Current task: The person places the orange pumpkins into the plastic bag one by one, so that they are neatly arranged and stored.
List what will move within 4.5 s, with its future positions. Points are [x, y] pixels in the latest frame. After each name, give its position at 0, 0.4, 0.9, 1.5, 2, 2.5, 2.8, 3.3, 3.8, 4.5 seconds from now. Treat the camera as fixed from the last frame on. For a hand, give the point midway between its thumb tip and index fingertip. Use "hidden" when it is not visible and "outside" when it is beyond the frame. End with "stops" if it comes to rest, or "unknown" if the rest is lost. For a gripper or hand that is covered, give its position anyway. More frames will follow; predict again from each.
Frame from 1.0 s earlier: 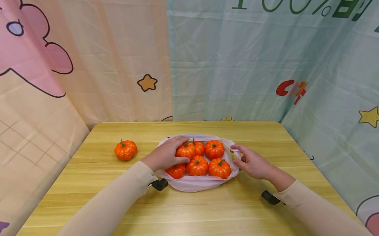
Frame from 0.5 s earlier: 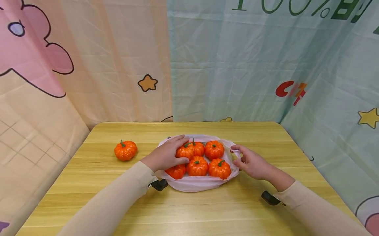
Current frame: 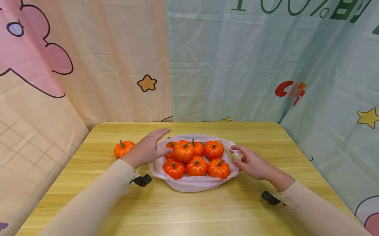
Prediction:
left hand: [170, 141] [148, 137] [129, 139] [126, 146] [127, 149] stops

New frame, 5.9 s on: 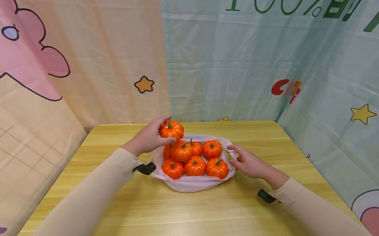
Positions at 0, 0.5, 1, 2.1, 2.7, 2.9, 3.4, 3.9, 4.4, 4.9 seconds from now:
small orange pumpkin: [172, 131] [195, 137] [205, 145] [207, 150] stops
left hand: [172, 128] [196, 135] [206, 143] [208, 149] stops

